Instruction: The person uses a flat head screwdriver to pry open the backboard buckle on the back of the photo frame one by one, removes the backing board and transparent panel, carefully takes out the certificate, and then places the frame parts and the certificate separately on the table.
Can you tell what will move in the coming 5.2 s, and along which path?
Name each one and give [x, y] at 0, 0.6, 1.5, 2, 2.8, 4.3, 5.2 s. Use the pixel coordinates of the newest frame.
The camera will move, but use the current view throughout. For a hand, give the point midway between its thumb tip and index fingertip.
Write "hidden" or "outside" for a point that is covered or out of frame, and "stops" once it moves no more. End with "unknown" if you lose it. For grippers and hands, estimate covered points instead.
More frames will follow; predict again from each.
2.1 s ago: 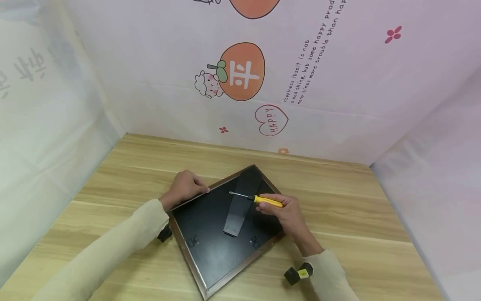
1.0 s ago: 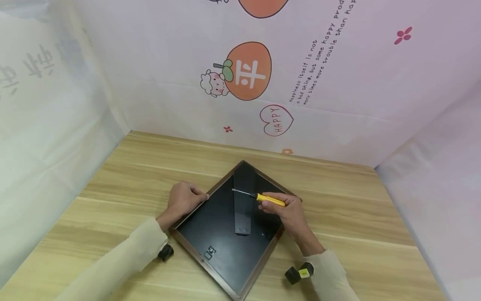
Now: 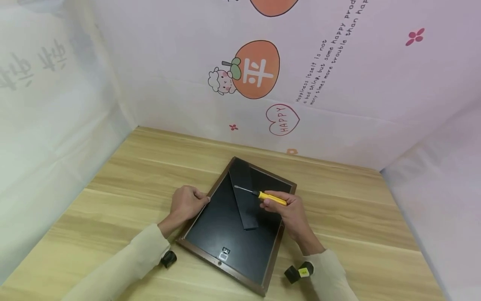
yellow-handled flat head screwdriver: [265, 196] [268, 196] [279, 193] stops
brown wooden photo frame: [240, 220] [241, 220] [242, 219] [242, 219] [242, 214] [248, 208] [248, 206]
black backing board with stand: [240, 218] [241, 219] [243, 219] [242, 219] [242, 214] [248, 208] [248, 206]
left hand: [212, 201] [215, 194] [257, 211] [257, 212] [255, 208] [259, 197] [258, 190]
right hand: [269, 197] [272, 197] [283, 196] stops

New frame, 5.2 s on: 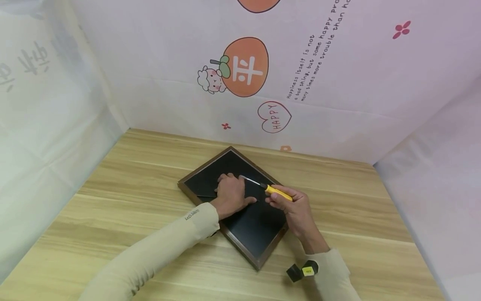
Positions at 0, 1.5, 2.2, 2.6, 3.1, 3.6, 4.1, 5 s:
yellow-handled flat head screwdriver: [270, 190] [270, 190] [267, 190] [266, 190] [263, 188] [262, 188] [260, 188] [248, 191]
left hand: [251, 188] [206, 169] [204, 172] [202, 177] [201, 186] [200, 194] [200, 199] [200, 202]
right hand: [276, 191] [276, 191] [273, 191] [271, 191] [268, 189] [267, 189] [265, 188] [253, 191]

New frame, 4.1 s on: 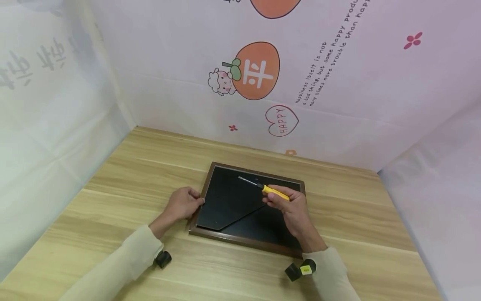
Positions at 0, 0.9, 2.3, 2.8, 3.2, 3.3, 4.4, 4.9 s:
yellow-handled flat head screwdriver: [268, 190] [254, 192] [235, 192] [234, 193] [234, 193] [234, 193] [229, 190] [223, 182]
right hand: [272, 191] [259, 193] [241, 195] [239, 195] [239, 196] [239, 195] [234, 189] [222, 183]

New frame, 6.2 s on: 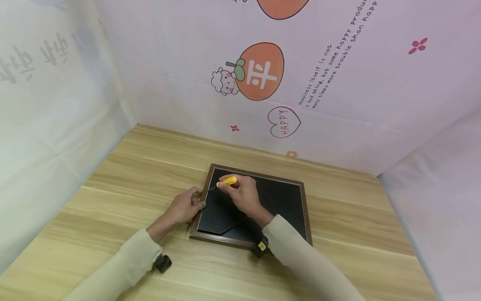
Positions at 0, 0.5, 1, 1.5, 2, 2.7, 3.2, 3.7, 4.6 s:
yellow-handled flat head screwdriver: [224, 182] [218, 179] [214, 175] [224, 177] [239, 187] [262, 193] [308, 198] [345, 218] [361, 238]
right hand: [223, 183] [215, 182] [211, 179] [221, 180] [241, 187] [267, 193] [313, 198] [350, 219] [367, 242]

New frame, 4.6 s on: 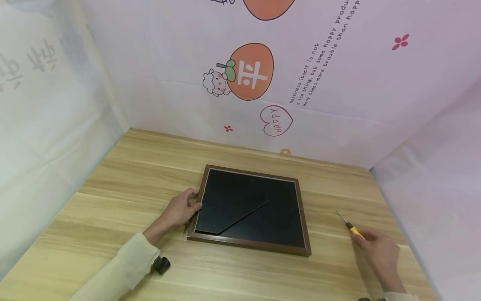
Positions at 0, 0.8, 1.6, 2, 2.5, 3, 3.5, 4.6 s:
yellow-handled flat head screwdriver: [354, 230] [367, 231] stops
right hand: [361, 234] [373, 236] [374, 235] [374, 234] [376, 226] [320, 206] [264, 205] [258, 201]

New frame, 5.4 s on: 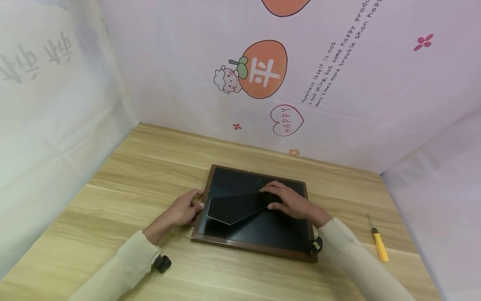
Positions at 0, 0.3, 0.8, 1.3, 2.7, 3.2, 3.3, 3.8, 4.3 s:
black backing board with stand: [256, 208] [256, 208] [261, 207] [266, 209] [261, 207] stops
right hand: [268, 198] [269, 198] [275, 193] [281, 194] [302, 189] [310, 190] stops

